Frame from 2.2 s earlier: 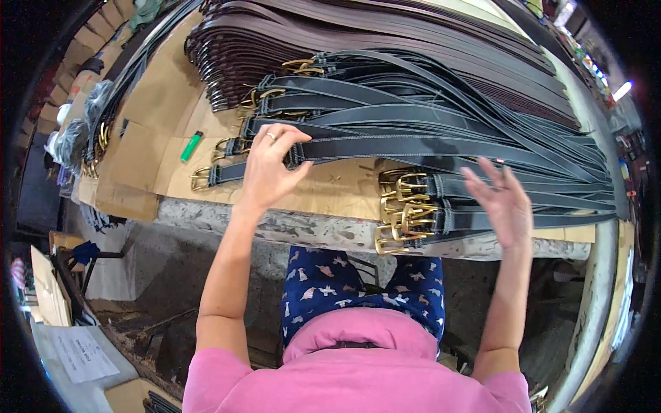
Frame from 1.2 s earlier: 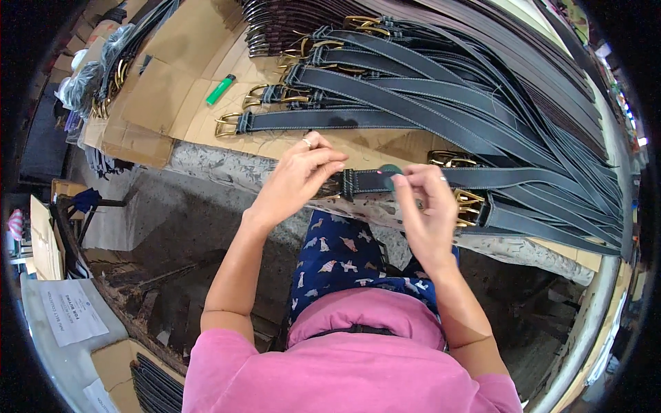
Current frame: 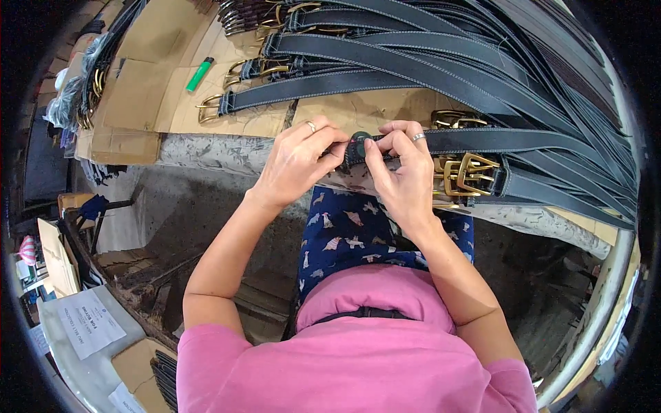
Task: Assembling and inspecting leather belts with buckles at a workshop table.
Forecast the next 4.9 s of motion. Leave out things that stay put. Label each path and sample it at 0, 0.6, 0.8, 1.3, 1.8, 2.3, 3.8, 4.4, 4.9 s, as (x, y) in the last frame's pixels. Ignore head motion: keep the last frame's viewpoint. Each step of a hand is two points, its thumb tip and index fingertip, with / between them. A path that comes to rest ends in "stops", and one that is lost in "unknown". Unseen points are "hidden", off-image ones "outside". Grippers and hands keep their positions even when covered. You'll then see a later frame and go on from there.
black leather belt with gold buckle: (470, 140) (467, 141) (465, 141) (456, 140) (471, 140) (467, 140) (447, 143) (436, 146) (439, 144)
dark green thread snips: (360, 144) (360, 144) (367, 143) (370, 146) (380, 133) (363, 143) (353, 153) (347, 157) (348, 157)
left hand: (339, 148)/(342, 139) (338, 148)/(342, 138) (318, 139)/(321, 128) (339, 170)/(333, 154) (348, 137)/(347, 131) (343, 146)/(345, 137) (331, 170)/(330, 162) (331, 168)/(329, 163) (330, 164)/(328, 159)
right hand: (370, 146)/(382, 152) (369, 144)/(380, 149) (374, 147)/(385, 152) (379, 151)/(387, 153) (389, 138)/(398, 143) (371, 145)/(382, 150) (363, 161)/(370, 157) stops

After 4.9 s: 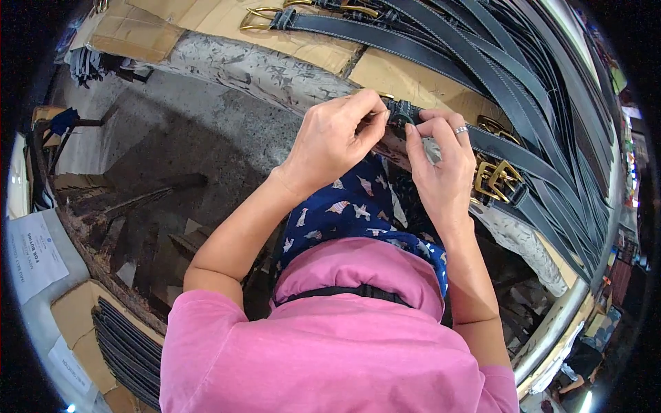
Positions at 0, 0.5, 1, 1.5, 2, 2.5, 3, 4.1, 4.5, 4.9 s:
black leather belt with gold buckle: (494, 145) (506, 150) (499, 147) (497, 146) (499, 147) (501, 148) (495, 146) (516, 156) (513, 131) (502, 128)
dark green thread snips: (401, 122) (431, 127) (418, 130) (413, 129) (415, 130) (426, 128) (407, 105) (443, 100) (449, 88) (429, 84)
left hand: (380, 121)/(379, 116) (393, 119)/(406, 108) (384, 127)/(396, 118) (384, 127)/(396, 118) (387, 127)/(398, 117) (387, 109)/(395, 102) (388, 105)/(384, 95) (372, 132)/(386, 102) (380, 76)/(386, 77) (390, 86)/(391, 69)
right hand: (414, 130)/(424, 132) (439, 134)/(445, 140) (423, 137)/(431, 145) (418, 137)/(426, 145) (419, 137)/(426, 145) (431, 133)/(439, 140) (416, 106)/(426, 113) (451, 102)/(455, 113) (455, 96)/(456, 103) (441, 86)/(437, 98)

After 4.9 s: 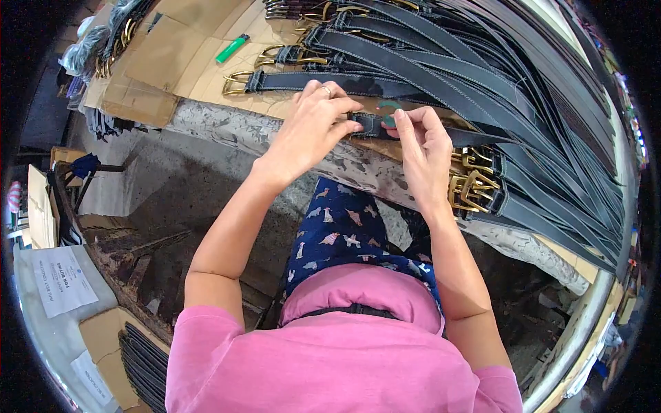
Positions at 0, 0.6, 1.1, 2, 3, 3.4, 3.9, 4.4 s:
dark green thread snips: (389, 114) (372, 116) (366, 117) (406, 117) (393, 112) (388, 110) (397, 116) (380, 124)
left hand: (354, 124)/(354, 107) (347, 105)/(343, 108) (346, 105)/(341, 109) (366, 123)/(354, 112) (366, 124)/(353, 120) (349, 125)/(343, 127) (368, 122)/(360, 129) (366, 123)/(359, 129)
right hand: (399, 113)/(401, 124) (381, 117)/(390, 124) (375, 119)/(385, 124) (413, 119)/(411, 128) (408, 120)/(407, 128) (395, 115)/(400, 123) (403, 119)/(407, 124) (388, 126)/(397, 132)

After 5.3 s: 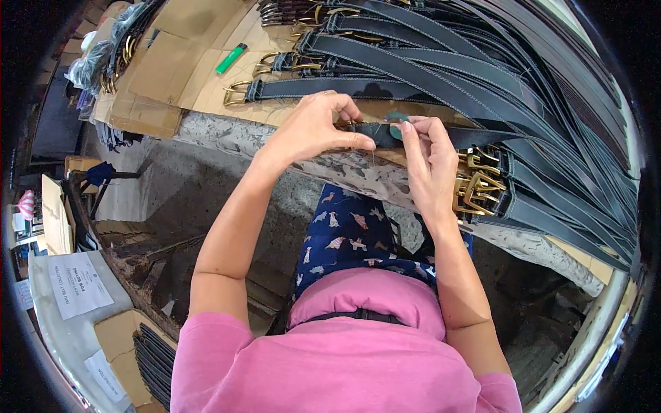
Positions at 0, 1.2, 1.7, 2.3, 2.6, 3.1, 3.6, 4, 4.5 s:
dark green thread snips: (397, 125) (394, 125) (380, 136) (368, 145) (371, 143) (390, 141) (386, 144) stops
left hand: (367, 144)/(353, 115) (362, 147)/(357, 141) (350, 139)/(347, 145) (351, 140)/(349, 145) (352, 139)/(349, 146) (370, 158)/(362, 147) (368, 165)/(364, 153) stops
right hand: (406, 127)/(408, 132) (403, 127)/(407, 133) (389, 139)/(398, 142) (379, 148)/(389, 149) (384, 147)/(393, 148) (401, 144)/(408, 146) (398, 147)/(403, 145) stops

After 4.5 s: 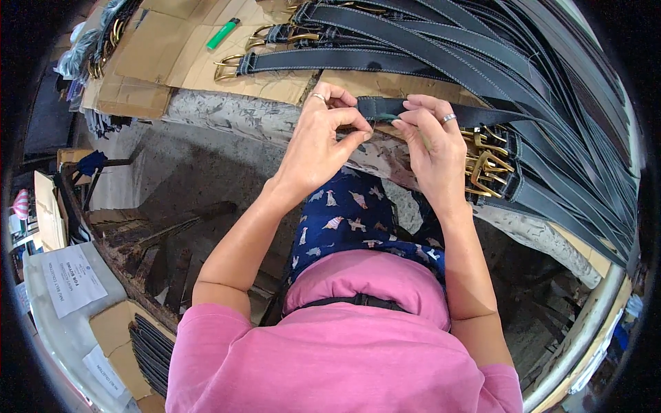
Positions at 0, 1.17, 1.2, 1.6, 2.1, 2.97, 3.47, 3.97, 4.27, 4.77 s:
black leather belt with gold buckle: (473, 117) (482, 115) (483, 114) (484, 111) (497, 113) (614, 119) hidden (577, 207) (584, 225) (569, 218)
dark green thread snips: (386, 120) (395, 108) (393, 106) (390, 102) (398, 98) hidden (634, 216) (600, 244) (578, 258) (566, 276)
left hand: (365, 138)/(363, 132) (360, 127)/(358, 96) (358, 125)/(358, 95) (357, 114)/(358, 93) (364, 114)/(364, 89) (200, 73)/(198, 45) (171, 34)/(178, 4) (543, 160)/(547, 129) (516, 186)/(521, 161) (509, 215)/(528, 185)
right hand: (400, 125)/(406, 119) (408, 111)/(414, 108) (407, 111)/(414, 109) (402, 106)/(411, 107) (407, 104)/(416, 105) unknown

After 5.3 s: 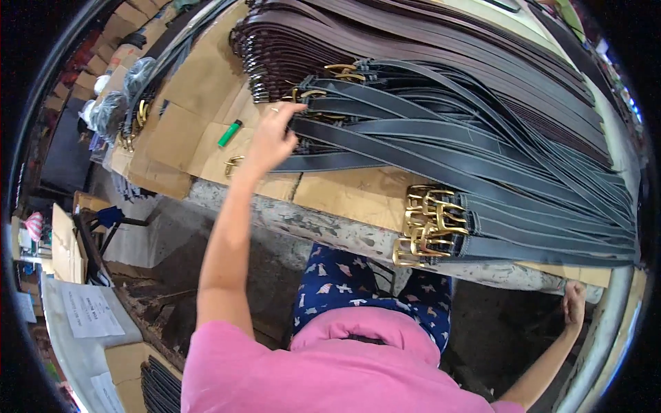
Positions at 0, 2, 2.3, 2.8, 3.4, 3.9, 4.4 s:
black leather belt with gold buckle: (408, 160) (465, 205) (445, 193) (474, 190) (467, 190) stops
dark green thread snips: hidden hidden hidden (381, 195) (360, 202) stops
left hand: (292, 134)/(305, 108) (319, 224)/(329, 193) (342, 233)/(341, 193) (341, 194)/(350, 187) (343, 209)/(340, 202) (342, 209)/(340, 203) (336, 209)/(336, 202)

